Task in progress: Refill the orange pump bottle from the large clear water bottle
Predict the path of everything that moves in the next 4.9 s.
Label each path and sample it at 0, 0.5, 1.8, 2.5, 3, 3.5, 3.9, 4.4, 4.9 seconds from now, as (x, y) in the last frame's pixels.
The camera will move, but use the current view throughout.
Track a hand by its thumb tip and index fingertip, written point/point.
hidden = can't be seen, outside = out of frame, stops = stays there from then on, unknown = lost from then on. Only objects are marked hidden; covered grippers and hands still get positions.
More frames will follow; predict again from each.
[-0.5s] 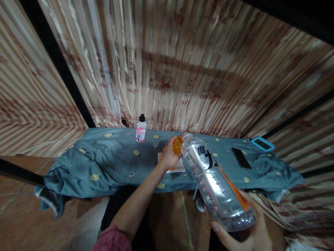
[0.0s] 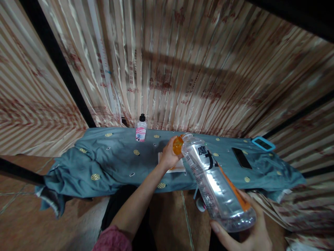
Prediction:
left hand: (184, 153)/(179, 137) (177, 145)/(179, 138) (182, 147)/(179, 138) (182, 151)/(179, 138) stops

